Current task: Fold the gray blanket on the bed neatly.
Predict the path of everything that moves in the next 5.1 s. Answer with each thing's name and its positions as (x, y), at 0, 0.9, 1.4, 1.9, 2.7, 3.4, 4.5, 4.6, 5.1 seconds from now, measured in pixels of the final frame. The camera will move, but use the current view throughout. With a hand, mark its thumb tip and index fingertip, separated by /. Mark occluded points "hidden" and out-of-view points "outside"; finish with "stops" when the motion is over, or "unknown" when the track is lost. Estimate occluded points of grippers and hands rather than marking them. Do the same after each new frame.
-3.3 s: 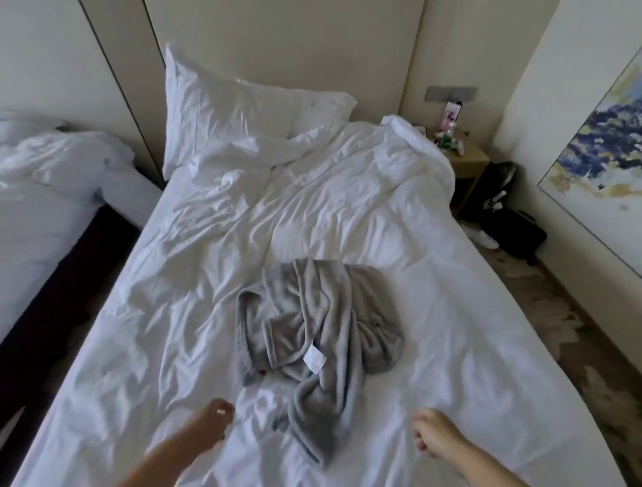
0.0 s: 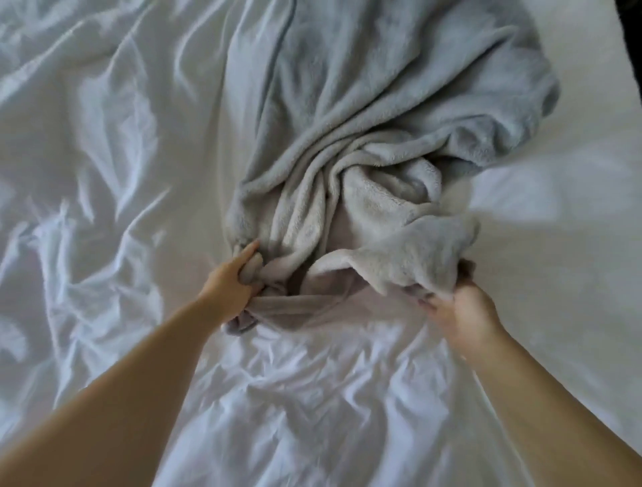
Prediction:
gray blanket: (376, 151) hidden hidden outside hidden hidden hidden hidden hidden

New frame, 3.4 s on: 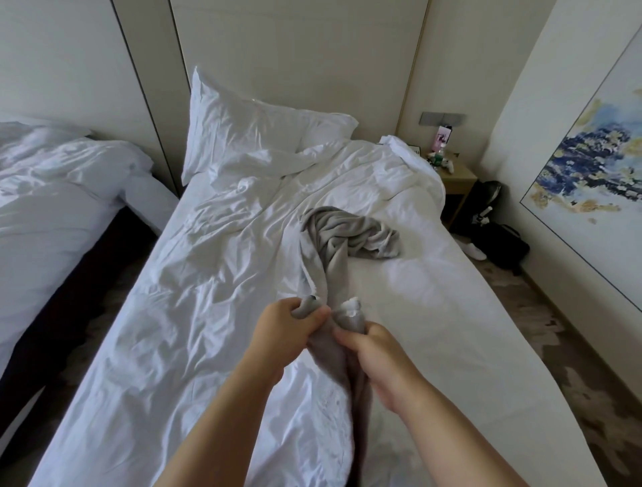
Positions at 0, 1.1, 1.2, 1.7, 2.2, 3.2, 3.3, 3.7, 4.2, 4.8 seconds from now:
gray blanket: (336, 281) (334, 262) (333, 261) (330, 263) (318, 307) (320, 361) (319, 355) (329, 297) (360, 12) (332, 279)
left hand: (326, 306)/(319, 319) (298, 308)/(313, 308) (290, 317)/(314, 315) (291, 301)/(307, 315) (218, 257)/(238, 266) (206, 460)/(198, 482) (217, 471)/outside (260, 206)/(264, 203) outside (196, 304)/(193, 312)
right hand: (330, 327)/(321, 326) (303, 295)/(294, 293) (295, 308)/(287, 301) (282, 331)/(269, 320) (370, 385)/(365, 388) outside outside (387, 225)/(384, 220) outside (466, 340)/(459, 337)

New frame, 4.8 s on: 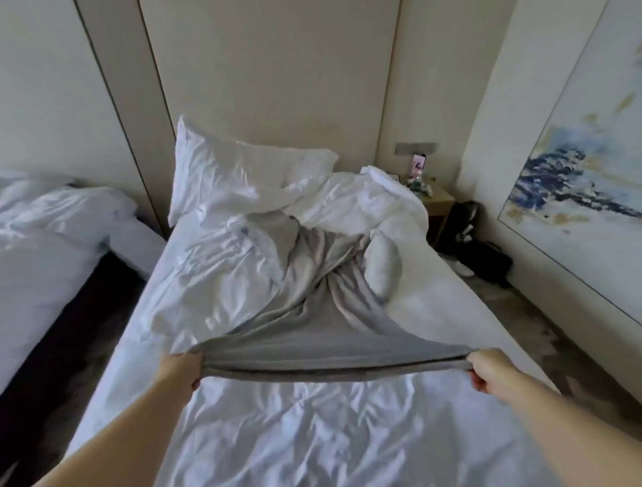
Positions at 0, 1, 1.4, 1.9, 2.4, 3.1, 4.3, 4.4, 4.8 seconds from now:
gray blanket: (329, 311) (336, 345) (327, 455) (331, 409) (331, 409) (339, 377) (338, 424) (338, 420) (331, 416)
left hand: (198, 354)/(195, 363) outside outside outside outside outside (240, 457)/(238, 439) (244, 455)/(246, 445) (211, 445)/(218, 453)
right hand: (474, 365)/(467, 363) outside outside outside (321, 477)/(316, 475) (285, 460)/(284, 464) (392, 433)/(396, 428) (403, 432)/(417, 428) (415, 407)/(414, 409)

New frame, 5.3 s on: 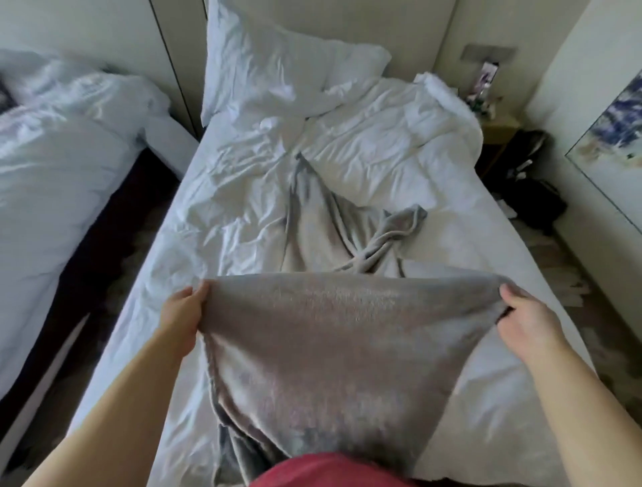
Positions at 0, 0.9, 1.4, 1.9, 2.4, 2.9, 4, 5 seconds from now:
gray blanket: (341, 326) (346, 323) (345, 323) (341, 304) (344, 337) (350, 334) (339, 286) (340, 342)
left hand: (210, 282)/(214, 289) (224, 250)/(225, 255) (249, 266)/(254, 263) (245, 280)/(245, 274) (244, 373)/(245, 367) (287, 333)/(283, 344) (245, 218)/(245, 225) (278, 315)/(265, 319)
right hand: (499, 286)/(490, 280) (507, 243)/(495, 238) (472, 225)/(461, 231) (460, 307)/(449, 306) (436, 384)/(431, 390) (430, 336)/(421, 344) (434, 221)/(427, 227) (418, 320)/(404, 336)

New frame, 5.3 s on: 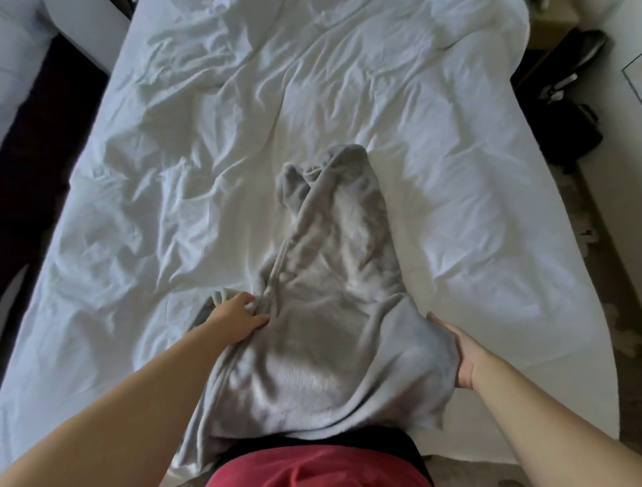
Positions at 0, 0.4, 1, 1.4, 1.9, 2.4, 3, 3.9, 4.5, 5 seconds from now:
gray blanket: (326, 321) (331, 279) (322, 227) (316, 306) (315, 288) (306, 273) (311, 274) (314, 270) (320, 334) outside
left hand: (266, 315)/(252, 298) (200, 176)/(210, 174) (152, 127)/(167, 121) (218, 351)/(213, 355) (272, 245)/(267, 234) (281, 244)/(282, 255) (297, 229)/(288, 223) (308, 170)/(321, 208) (305, 61)/(348, 64) (245, 221)/(301, 266)
right hand: (422, 313)/(400, 335) (477, 176)/(468, 177) (462, 183)/(459, 212) (444, 361)/(457, 369) (342, 271)/(362, 254) (300, 223)/(302, 189) (308, 237)/(327, 242) (329, 206)/(314, 202) (348, 85)/(346, 153) (247, 231)/(262, 246)

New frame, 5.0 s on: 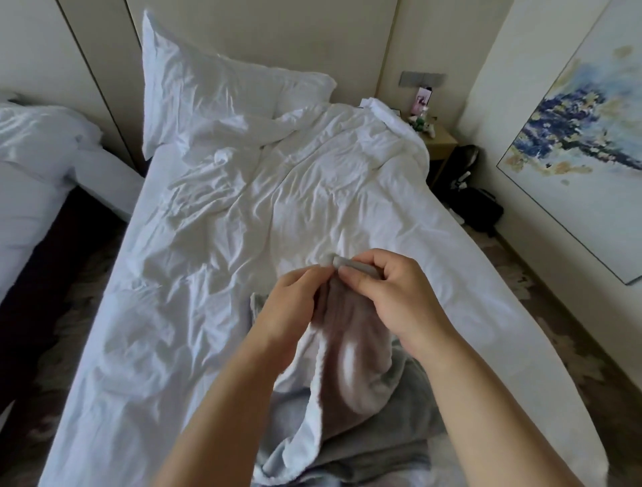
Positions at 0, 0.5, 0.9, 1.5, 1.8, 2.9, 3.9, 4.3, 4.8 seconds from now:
gray blanket: (346, 382) (315, 421) (324, 346) (430, 183) (444, 209) (379, 207) (413, 253) (397, 200) (361, 359)
left hand: (331, 264)/(348, 282) (311, 289)/(328, 294) (264, 160)/(292, 165) (478, 14)/outside (432, 29)/(431, 41) (320, 5)/(357, 9) (301, 81)/(290, 102) outside (261, 303)/(260, 311)
right hand: (336, 265)/(338, 272) (318, 324)/(314, 292) (337, 334)/(333, 329) (445, 8)/(472, 16) (463, 91)/(481, 89) (479, 178)/(468, 179) (586, 128)/(598, 117) (595, 59)/(607, 60) (450, 289)/(459, 292)

